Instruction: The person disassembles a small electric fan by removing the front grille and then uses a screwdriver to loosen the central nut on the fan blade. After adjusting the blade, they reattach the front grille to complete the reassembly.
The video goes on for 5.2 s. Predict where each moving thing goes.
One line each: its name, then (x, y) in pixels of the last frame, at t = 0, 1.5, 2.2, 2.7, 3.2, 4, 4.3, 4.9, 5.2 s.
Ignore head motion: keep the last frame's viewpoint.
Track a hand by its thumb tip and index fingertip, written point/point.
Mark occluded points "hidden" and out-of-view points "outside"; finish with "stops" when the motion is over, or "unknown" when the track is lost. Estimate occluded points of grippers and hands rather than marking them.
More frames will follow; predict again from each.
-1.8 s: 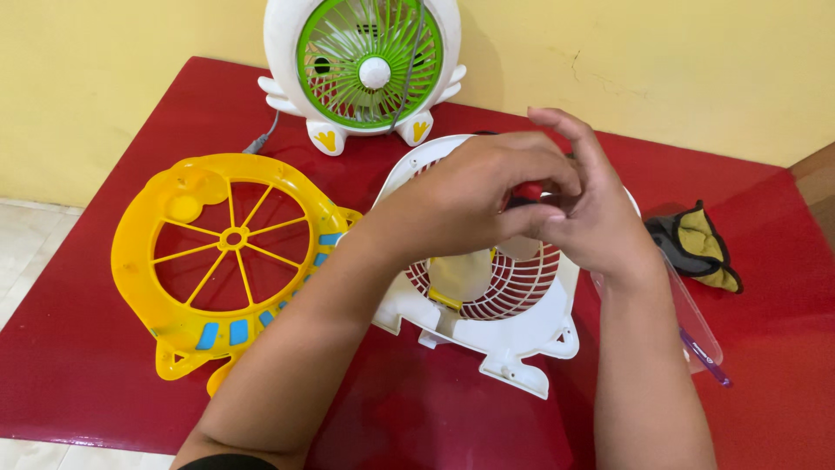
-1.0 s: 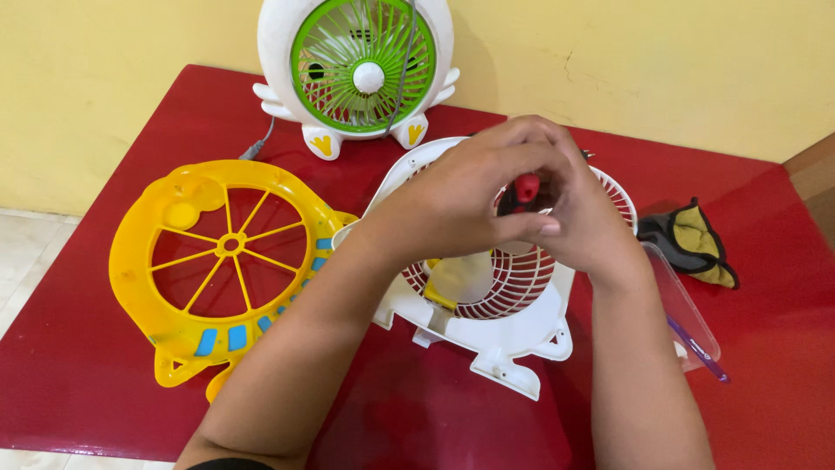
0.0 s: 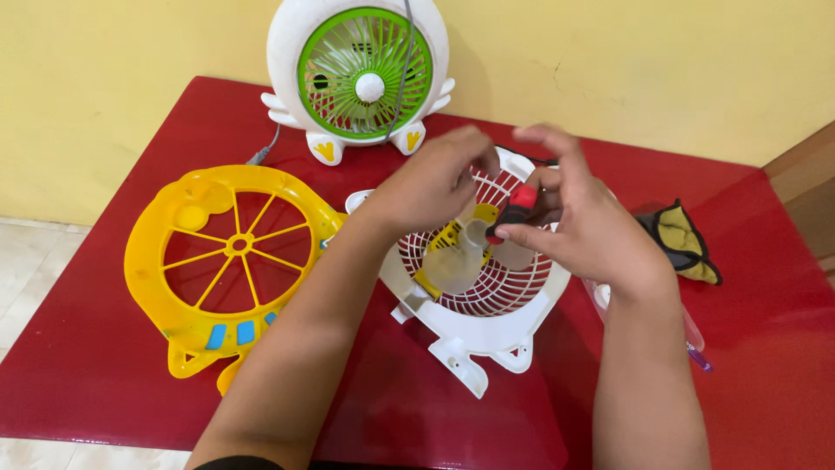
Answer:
red and black screwdriver: (511, 214) (494, 221) (497, 218) (504, 209) (496, 215) (495, 207) (494, 194) (497, 190) (498, 197)
white fan housing with blade: (472, 248) (463, 244) (462, 245) (462, 240) stops
left hand: (472, 183)/(492, 166) (457, 247)/(475, 216) (453, 245)/(466, 215) (458, 243)/(470, 206) stops
right hand: (503, 234)/(513, 150) (493, 241)/(490, 223) (491, 241)/(473, 219) (481, 192)/(500, 182) (489, 233)/(491, 212) (481, 207)/(505, 178) (476, 193)/(505, 158) (473, 192)/(515, 166) (483, 210)/(499, 165)

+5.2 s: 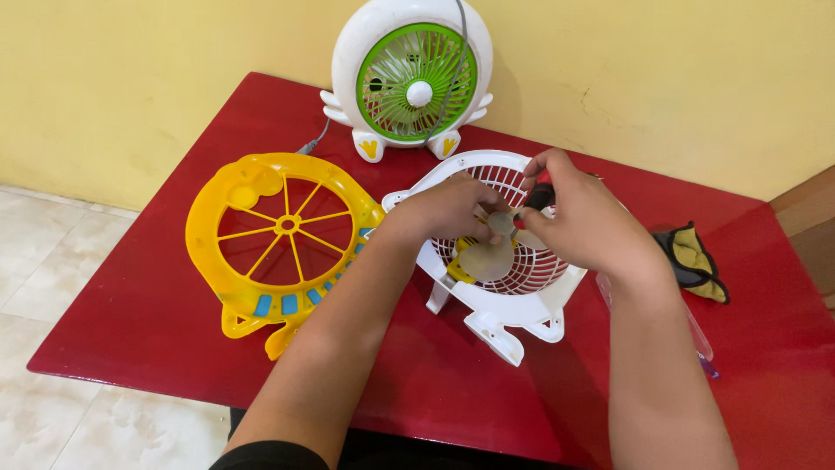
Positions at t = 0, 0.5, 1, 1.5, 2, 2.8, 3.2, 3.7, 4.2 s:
red and black screwdriver: (534, 204) (530, 198) (535, 194) (623, 224) (627, 239) (577, 267) (622, 274) (629, 304) (612, 326)
yellow and blue front grille: (287, 234) (287, 234) (287, 234) (287, 234) (283, 238) (409, 155) (503, 170) (518, 220) (504, 235)
white fan housing with blade: (497, 236) (495, 233) (495, 232) (502, 237) (515, 244) (515, 244) (515, 244) (515, 244) (508, 250)
left hand: (489, 245)/(503, 215) (491, 246)/(503, 214) (490, 246)/(500, 213) (483, 234)/(507, 188) (222, 235)/(170, 207) (437, 107)/(384, 9) (647, 172)/(601, 63) (489, 156)/(475, 123) (448, 180)/(438, 167)
right hand: (519, 214)/(536, 176) (516, 205)/(550, 183) (507, 189)/(554, 179) (659, 189)/(656, 204) (597, 226)/(619, 223) (528, 269)/(539, 235) (561, 272)/(628, 191) (587, 300)/(619, 248) (568, 322)/(590, 276)

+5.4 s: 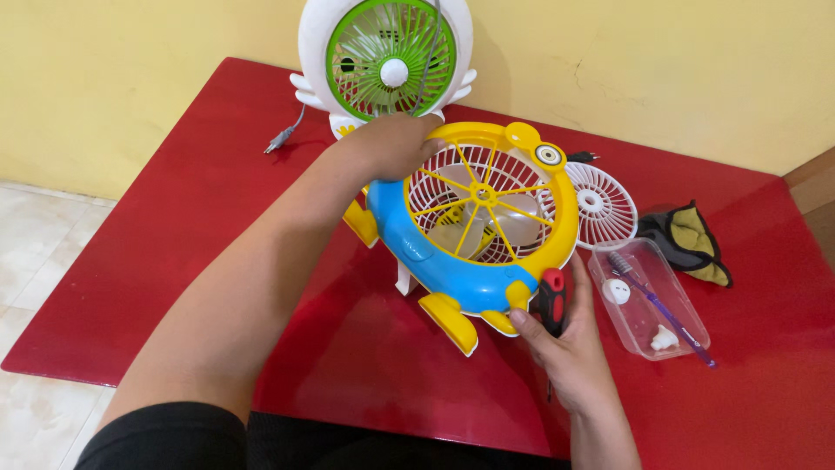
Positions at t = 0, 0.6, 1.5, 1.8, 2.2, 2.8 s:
red and black screwdriver: (552, 313) (555, 303) (575, 286) (609, 253) (540, 252) (385, 280)
yellow and blue front grille: (478, 209) (476, 211) (474, 200) (490, 164) (490, 160) (367, 188)
white fan housing with blade: (475, 219) (474, 221) (474, 208) (503, 178) (553, 147) (448, 193)
left hand: (440, 144)/(438, 124) (420, 169)/(415, 129) (417, 164)/(416, 140) (437, 132)/(441, 119) (461, 158)/(472, 157) (325, 138)/(364, 150)
right hand: (513, 313)/(569, 252) (528, 312)/(571, 243) (548, 281)/(560, 238) (562, 245)/(581, 198) (509, 248)/(545, 175) (406, 279)/(394, 228)

